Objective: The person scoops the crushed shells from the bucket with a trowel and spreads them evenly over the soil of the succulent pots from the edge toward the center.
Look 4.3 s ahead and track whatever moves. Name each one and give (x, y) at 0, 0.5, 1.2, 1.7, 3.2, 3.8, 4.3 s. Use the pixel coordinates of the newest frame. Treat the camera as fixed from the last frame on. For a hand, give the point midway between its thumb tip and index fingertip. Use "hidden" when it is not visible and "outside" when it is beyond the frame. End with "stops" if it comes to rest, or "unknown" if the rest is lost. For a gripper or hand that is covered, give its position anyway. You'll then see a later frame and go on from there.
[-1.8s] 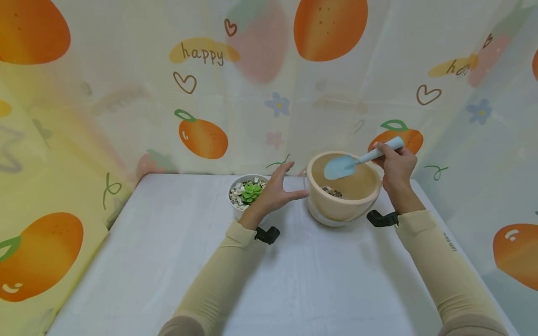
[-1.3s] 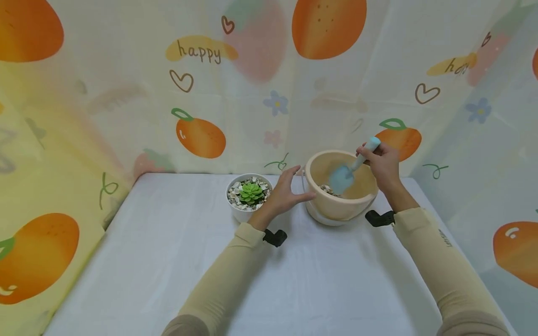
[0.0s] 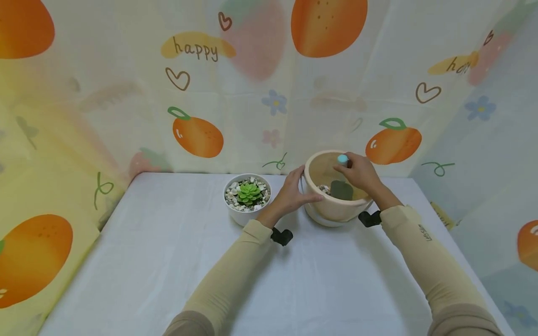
light blue trowel: (341, 179) (340, 178) (336, 176) (335, 177) (343, 177) (344, 174) (351, 171)
right hand: (333, 166) (333, 161) (328, 161) (330, 166) (350, 157) (355, 153) (370, 151)

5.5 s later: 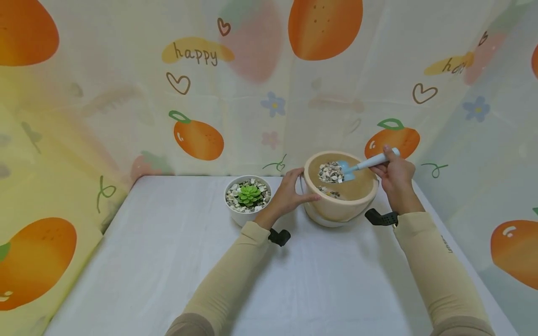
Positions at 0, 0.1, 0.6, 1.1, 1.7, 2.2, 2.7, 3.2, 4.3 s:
light blue trowel: (356, 167) (356, 167) (349, 165) (342, 165) (331, 165) (318, 165) (303, 167) (290, 169) (270, 176)
left hand: (308, 182) (307, 181) (300, 182) (288, 182) (273, 181) (256, 181) (243, 183) (235, 186) (234, 194)
right hand: (380, 145) (379, 145) (374, 143) (365, 144) (353, 144) (339, 146) (323, 148) (310, 150) (289, 156)

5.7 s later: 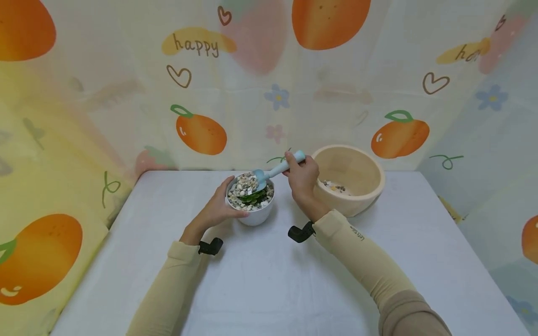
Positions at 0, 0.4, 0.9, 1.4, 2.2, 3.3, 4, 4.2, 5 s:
right hand: (283, 155) (281, 154) (280, 153) (282, 154) (279, 153) (275, 157) stops

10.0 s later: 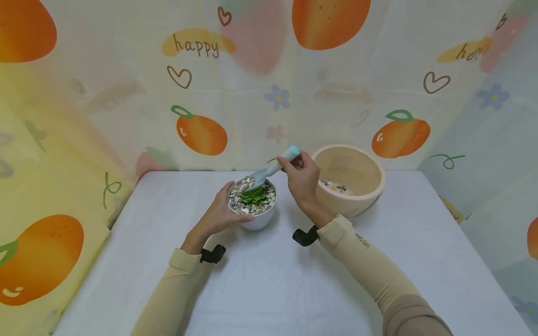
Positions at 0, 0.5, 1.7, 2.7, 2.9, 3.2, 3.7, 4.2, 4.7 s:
light blue trowel: (270, 171) (271, 172) (272, 170) (287, 166) (289, 166) (292, 166) (302, 162) (315, 157) (340, 149)
right hand: (277, 155) (277, 157) (278, 155) (294, 150) (298, 149) (302, 148) (312, 145) (328, 138) (354, 129)

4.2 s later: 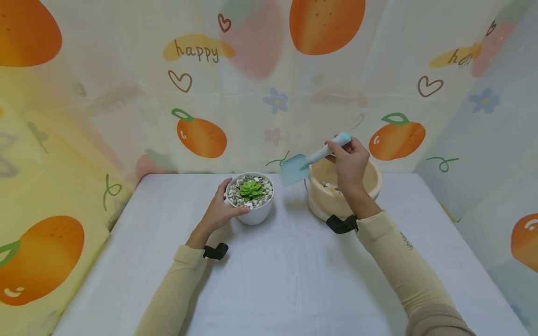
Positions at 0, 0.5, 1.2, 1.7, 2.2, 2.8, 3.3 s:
light blue trowel: (313, 159) (336, 151) (356, 156) (350, 167) (343, 172) (346, 175) (348, 178)
right hand: (325, 140) (350, 131) (369, 135) (357, 149) (346, 156) (354, 156) (358, 157)

